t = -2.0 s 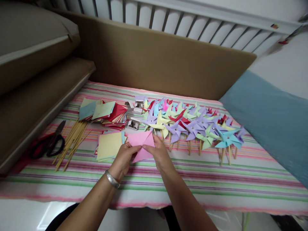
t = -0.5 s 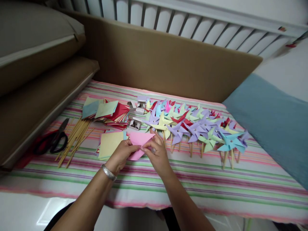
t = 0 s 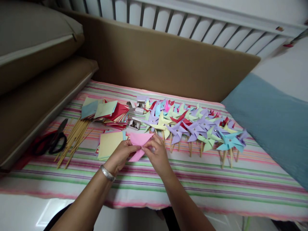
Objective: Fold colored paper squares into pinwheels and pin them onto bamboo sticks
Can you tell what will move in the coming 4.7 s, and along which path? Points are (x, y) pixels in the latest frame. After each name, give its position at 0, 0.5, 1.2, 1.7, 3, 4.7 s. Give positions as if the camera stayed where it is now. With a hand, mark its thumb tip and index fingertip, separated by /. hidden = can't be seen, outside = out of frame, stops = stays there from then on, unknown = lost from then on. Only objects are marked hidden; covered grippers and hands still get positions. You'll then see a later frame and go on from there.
pink paper pinwheel: (141, 144) (142, 145) (140, 142) (142, 143) (149, 154) (149, 146)
left hand: (144, 147)/(144, 147) (142, 148)/(141, 148) (142, 144)/(141, 144) (145, 145)/(144, 146) (148, 158)/(147, 161) (151, 145)/(151, 142)
right hand: (143, 147)/(144, 148) (149, 145)/(151, 135) (144, 148)/(146, 148) (145, 148)/(146, 148) (152, 157)/(147, 140) (151, 144)/(152, 134)

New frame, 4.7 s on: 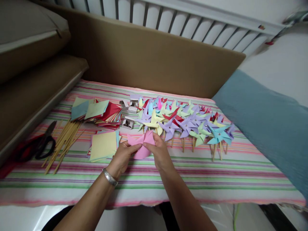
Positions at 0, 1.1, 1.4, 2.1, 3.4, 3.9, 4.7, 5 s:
pink paper pinwheel: (141, 144) (126, 138) (130, 140) (135, 145) (142, 155) (145, 143) (131, 139) (124, 136)
left hand: (143, 144)/(144, 140) (128, 137)/(126, 138) (133, 140)/(131, 142) (140, 145)/(136, 149) (142, 156)/(144, 156) (141, 142)/(142, 139) (132, 138)/(130, 137) (125, 135)/(121, 136)
right hand: (144, 143)/(144, 132) (140, 149)/(134, 145) (138, 147)/(136, 147) (139, 146)/(140, 147) (144, 154)/(139, 143) (149, 138)/(153, 131) (140, 141)/(142, 132) (139, 148)/(131, 143)

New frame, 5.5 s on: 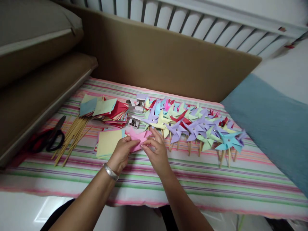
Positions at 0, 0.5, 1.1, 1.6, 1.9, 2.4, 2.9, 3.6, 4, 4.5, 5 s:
pink paper pinwheel: (139, 140) (140, 141) (140, 141) (137, 146) (136, 158) (88, 137) (81, 131) (90, 135) (86, 135) (89, 136) (92, 137)
left hand: (141, 140)/(141, 139) (144, 143)/(141, 143) (144, 142)/(142, 142) (139, 147)/(140, 144) (137, 157)/(134, 159) (88, 140)/(86, 141) (80, 135)/(76, 136) (91, 137)/(85, 140) (87, 137)/(82, 140) (89, 139)/(88, 139) (92, 138)/(89, 141)
right hand: (143, 145)/(142, 145) (145, 144)/(145, 145) (146, 144)/(145, 144) (140, 148)/(142, 148) (136, 158)/(144, 165) (136, 143)/(136, 141) (131, 122)/(135, 121) (131, 121)/(135, 120) (137, 123)/(136, 125) (136, 147)/(133, 147) (135, 150)/(132, 148)

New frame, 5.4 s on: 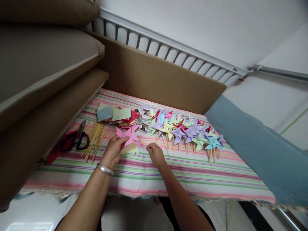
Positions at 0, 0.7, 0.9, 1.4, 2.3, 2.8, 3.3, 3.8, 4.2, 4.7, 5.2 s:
pink paper pinwheel: (129, 135) (138, 140) (139, 141) (139, 141) (139, 143) (139, 144) (140, 144) (140, 144) (140, 144) (100, 124) (86, 121)
small metal pin: (147, 148) (141, 143) (140, 143) (140, 143) (141, 144) (141, 144) (142, 143) (142, 143) (143, 144) hidden hidden
left hand: (131, 137)/(127, 139) (140, 141)/(139, 139) (141, 142)/(140, 139) (141, 142)/(141, 139) (142, 143)/(141, 140) (142, 143)/(141, 141) (143, 145)/(143, 142) (143, 144)/(143, 141) (144, 144)/(144, 140) (103, 126)/(98, 128) (90, 124)/(84, 129)
right hand: (149, 149)/(147, 150) (142, 145)/(141, 145) (141, 144)/(141, 144) (142, 145)/(141, 145) (142, 144)/(142, 145) (142, 144)/(142, 145) (142, 143)/(144, 144) (143, 143)/(143, 144) (143, 144)/(144, 143) (135, 142)/(133, 142) (102, 141)/(100, 140)

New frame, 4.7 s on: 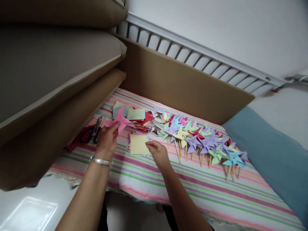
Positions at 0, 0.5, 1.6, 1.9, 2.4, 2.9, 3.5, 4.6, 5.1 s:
pink paper pinwheel: (119, 121) (107, 117) (167, 147) (187, 151) (185, 148) (179, 146) (178, 145) stops
bamboo stick: hidden hidden (177, 136) (188, 140) (180, 142) (178, 140) (177, 140) stops
left hand: (121, 123)/(116, 125) (110, 120)/(104, 124) (168, 146)/(167, 146) (188, 149)/(188, 150) (182, 145)/(186, 144) (176, 142)/(180, 142) (176, 142)/(178, 142) (176, 141)/(176, 142) (175, 141)/(175, 141)
right hand: (148, 144)/(145, 143) (116, 137)/(114, 136) (179, 138)/(173, 134) (192, 141)/(186, 139) (182, 144)/(180, 142) (179, 143)/(177, 140) (179, 145)/(177, 140) stops

